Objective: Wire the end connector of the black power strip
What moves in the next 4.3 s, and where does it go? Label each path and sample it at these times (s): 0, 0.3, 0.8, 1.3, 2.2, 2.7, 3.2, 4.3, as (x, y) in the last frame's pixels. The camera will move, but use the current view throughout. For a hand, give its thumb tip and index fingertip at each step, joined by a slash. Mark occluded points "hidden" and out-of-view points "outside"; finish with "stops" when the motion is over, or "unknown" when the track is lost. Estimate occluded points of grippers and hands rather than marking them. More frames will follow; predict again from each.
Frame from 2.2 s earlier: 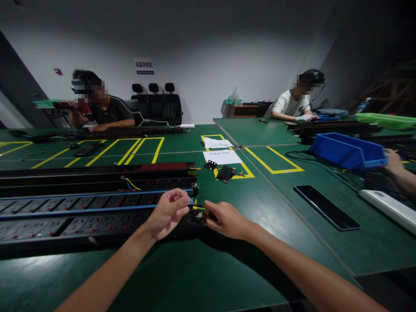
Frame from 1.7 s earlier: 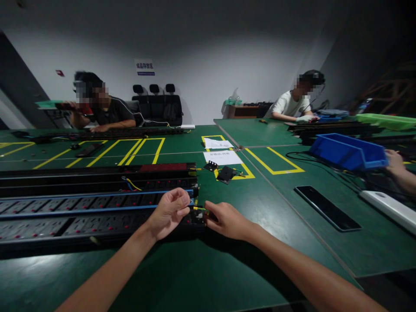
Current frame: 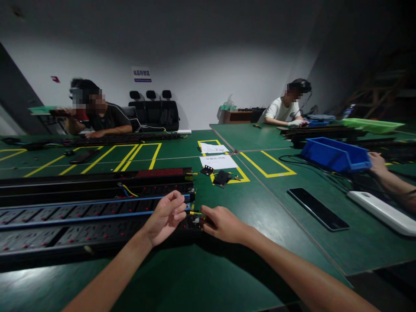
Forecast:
left hand: (185, 198)/(177, 204) (185, 198)/(176, 203) (186, 198)/(176, 203) (191, 211)/(186, 210) (197, 232)/(197, 217) (199, 237)/(198, 218) (198, 235)/(195, 218) (197, 234)/(194, 218)

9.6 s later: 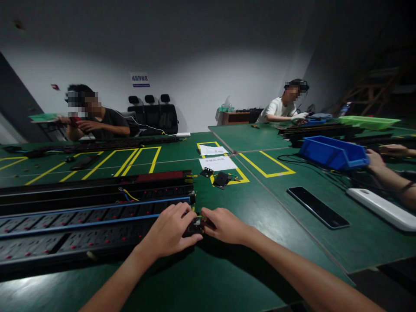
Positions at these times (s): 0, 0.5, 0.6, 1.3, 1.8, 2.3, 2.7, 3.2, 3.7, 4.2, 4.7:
left hand: (199, 236)/(196, 221) (199, 237)/(196, 221) (199, 236)/(196, 221) (199, 236)/(196, 221) (199, 236)/(196, 221) (199, 236)/(196, 221) (199, 236)/(196, 221) (199, 236)/(196, 221) (199, 235)/(198, 214) (199, 234)/(200, 211) (199, 234)/(199, 216)

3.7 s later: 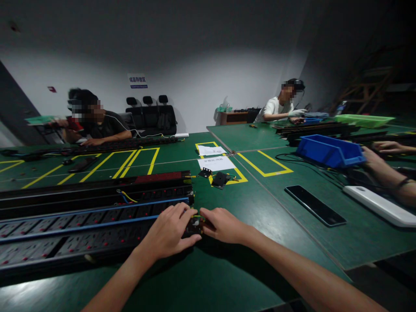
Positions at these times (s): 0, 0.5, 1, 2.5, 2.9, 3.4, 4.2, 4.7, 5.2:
left hand: (198, 236)/(197, 215) (198, 235)/(198, 211) (198, 235)/(197, 217) (198, 235)/(199, 219) (198, 235)/(200, 219) (198, 235)/(195, 219) (199, 234)/(195, 216) (199, 235)/(198, 215) (194, 222)/(194, 212)
right hand: (204, 228)/(203, 223) (201, 222)/(203, 223) (203, 220)/(204, 223) (204, 220)/(207, 225) (205, 219)/(208, 223) (205, 219)/(208, 224) (203, 218)/(208, 223) (200, 221)/(207, 224) (200, 222)/(208, 225)

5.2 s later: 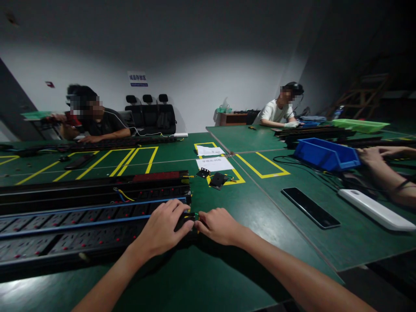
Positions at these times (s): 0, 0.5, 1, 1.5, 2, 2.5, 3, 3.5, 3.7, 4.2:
left hand: (191, 222)/(191, 211) (183, 216)/(185, 215) (187, 220)/(189, 221) (187, 221)/(190, 221) (188, 221)/(189, 223) stops
right hand: (196, 222)/(204, 225) (196, 222)/(205, 226) (194, 219)/(195, 215) (193, 218)/(195, 219) (193, 219)/(194, 218) (194, 219)/(193, 217) (194, 217)/(193, 217) (210, 200)/(209, 190) (210, 201)/(212, 185) (212, 195)/(214, 185)

